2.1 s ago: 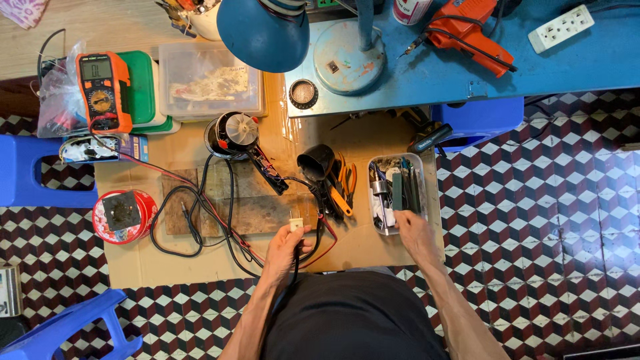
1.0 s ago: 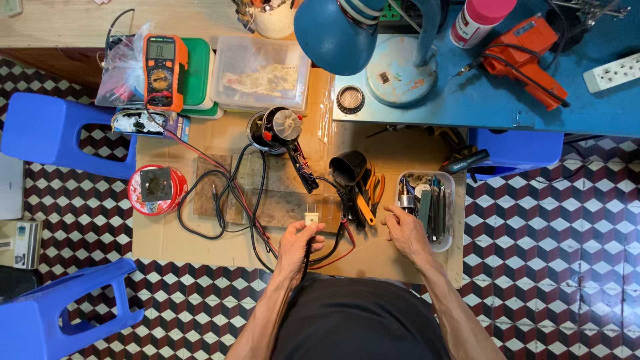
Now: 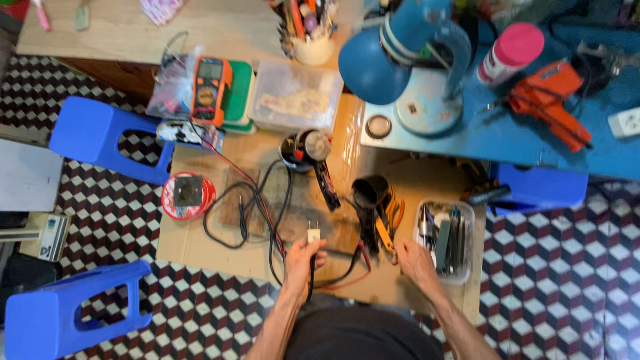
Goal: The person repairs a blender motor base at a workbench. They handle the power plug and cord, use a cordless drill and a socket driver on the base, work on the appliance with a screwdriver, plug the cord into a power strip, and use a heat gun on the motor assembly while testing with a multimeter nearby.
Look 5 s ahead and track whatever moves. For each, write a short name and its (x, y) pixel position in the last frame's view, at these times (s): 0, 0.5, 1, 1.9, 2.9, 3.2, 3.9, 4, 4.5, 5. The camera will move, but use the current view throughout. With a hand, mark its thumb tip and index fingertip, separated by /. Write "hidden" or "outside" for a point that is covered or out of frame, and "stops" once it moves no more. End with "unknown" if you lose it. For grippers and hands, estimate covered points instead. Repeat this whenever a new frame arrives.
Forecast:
white two-pin plug with black cord: (313, 236) (293, 208) (283, 196) (286, 194) (262, 183) (271, 198) (275, 205) (275, 205) (273, 211) (270, 208)
purple-handled screwdriver: hidden hidden hidden (337, 27) (350, 228) (319, 253) (318, 261) (313, 261) (301, 247) (306, 256)
left hand: (315, 242)/(315, 241) (294, 212)/(296, 211) (281, 199)/(286, 200) (285, 195)/(290, 197) (260, 191)/(265, 186) (272, 208)/(274, 200) (275, 216)/(277, 208) stops
right hand: (396, 245)/(393, 245) (331, 169)/(332, 156) (339, 27)/(346, 20) (331, 33)/(343, 26) (354, 234)/(355, 220) (319, 265)/(327, 245) (317, 274)/(323, 250) (313, 275)/(314, 249) (310, 268)/(302, 245) (303, 263)/(304, 243)

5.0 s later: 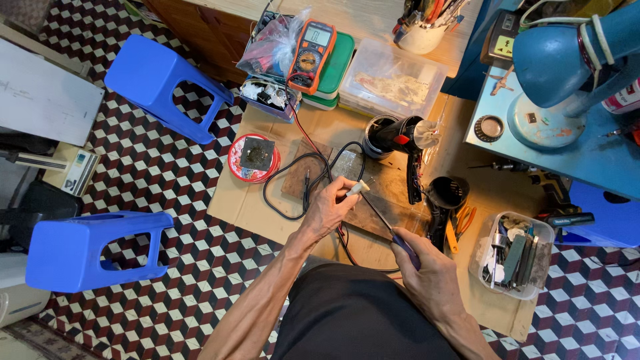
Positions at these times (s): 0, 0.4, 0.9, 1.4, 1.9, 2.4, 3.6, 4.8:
white two-pin plug with black cord: (357, 188) (357, 183) (355, 201) (369, 201) (367, 201) (365, 199) (285, 173) (276, 174)
purple-handled screwdriver: (401, 243) (396, 241) (520, 269) (512, 266) stops
left hand: (358, 195)/(358, 188) (356, 193)/(355, 187) (350, 207)/(356, 204) (366, 208)/(371, 204) (362, 207)/(368, 205) (360, 205)/(366, 203) (290, 187)/(278, 169) (404, 205)/(397, 191)
right hand: (396, 250)/(398, 231) (389, 247)/(393, 231) (511, 279)/(527, 271) (468, 267)/(481, 253) (448, 273)/(460, 260) (437, 272)/(448, 262) (429, 280)/(436, 269) (433, 215)/(439, 206)

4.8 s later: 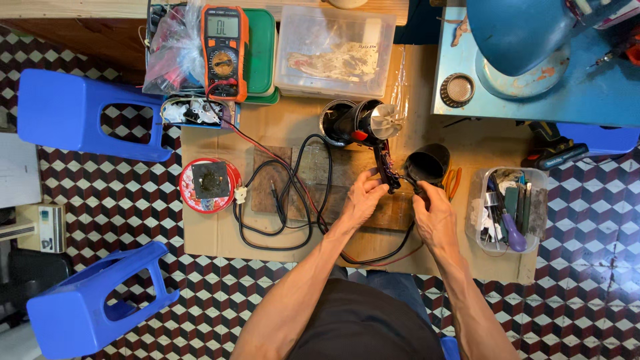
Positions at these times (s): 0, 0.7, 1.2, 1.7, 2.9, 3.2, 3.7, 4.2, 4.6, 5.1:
left hand: (385, 187)/(375, 169) (374, 181)/(365, 171) (363, 180)/(361, 175) (391, 202)/(393, 223) (496, 258)/(500, 254) (520, 225)/(517, 227) (543, 190)/(547, 177) (591, 113)/(570, 105) (607, 107)/(579, 98) outside
right hand: (417, 195)/(421, 182) (402, 192)/(403, 186) (403, 193)/(405, 182) (440, 227)/(436, 239) (543, 276)/(536, 248) (569, 255)/(561, 229) outside outside outside outside

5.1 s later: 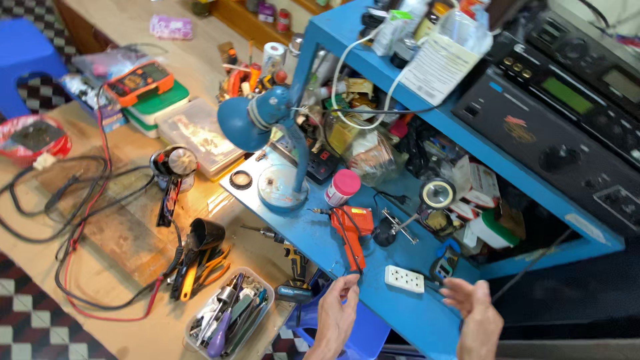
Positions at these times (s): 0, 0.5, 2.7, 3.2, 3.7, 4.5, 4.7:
large orange soldering gun with vents: hidden hidden (428, 133) (441, 152) (457, 195) (470, 293) (431, 307)
left hand: (356, 286)/(355, 276) (394, 285)/(385, 263) (397, 299)/(392, 287) (400, 290)/(393, 278) (405, 269)/(395, 256) (438, 273)/(441, 269) (432, 298)/(411, 289)
right hand: (484, 282)/(453, 281) (484, 175)/(475, 170) (441, 133)/(443, 136) (464, 143)/(466, 147) (482, 182)/(489, 181) (527, 287)/(519, 278) (478, 295)/(465, 289)

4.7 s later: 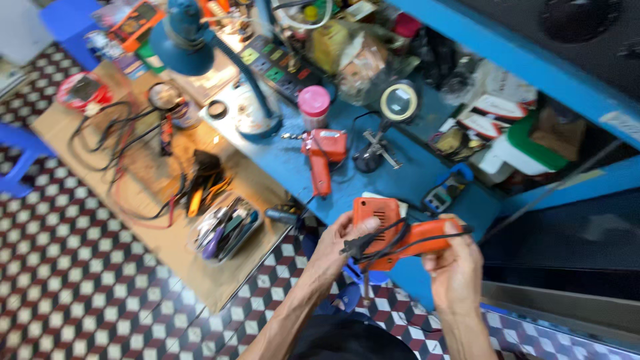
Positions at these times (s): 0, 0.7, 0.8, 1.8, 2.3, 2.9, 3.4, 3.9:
large orange soldering gun with vents: (385, 235) (254, 315) (237, 328) outside outside outside outside outside
left hand: (371, 225)/(370, 216) (256, 337)/(245, 290) outside/(225, 312) unknown
right hand: (451, 227)/(441, 220) (275, 344)/(287, 285) outside/(275, 314) outside outside outside/(219, 354) (220, 357)/(221, 323) outside/(281, 357)

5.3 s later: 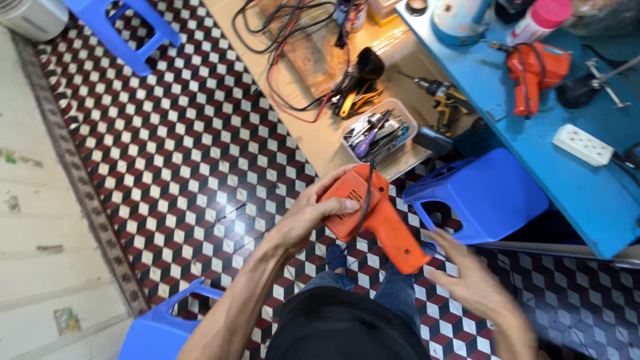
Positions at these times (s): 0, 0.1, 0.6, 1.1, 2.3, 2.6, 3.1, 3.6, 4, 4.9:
large orange soldering gun with vents: (364, 206) (383, 209) (395, 244) (517, 211) (590, 214) (583, 216) (575, 215) (553, 226) (545, 239) (557, 244)
small red-orange soldering gun with label: (537, 68) (537, 68) (537, 68) (537, 68) (537, 68) (537, 68) (537, 68) (537, 68) (537, 68) (504, 90)
helping-hands magnifier stand: (600, 82) (600, 82) (600, 82) (600, 82) (600, 82) (600, 82) outside outside outside outside
left hand: (355, 209)/(362, 173) (371, 211)/(375, 172) (394, 249)/(407, 203) (559, 217)/(523, 165) (550, 153)/(540, 127) (572, 105)/(567, 83) (638, 110)/(619, 114) outside/(632, 63) outside/(639, 32) (516, 112)/(490, 114)
right hand: (427, 276)/(428, 234) (386, 272)/(391, 229) (489, 230)/(500, 219) (492, 244)/(540, 224) (567, 223)/(556, 241) (557, 219)/(549, 239) (555, 219)/(543, 238) (527, 231)/(528, 229) (521, 242)/(521, 242) (531, 244)/(523, 253)

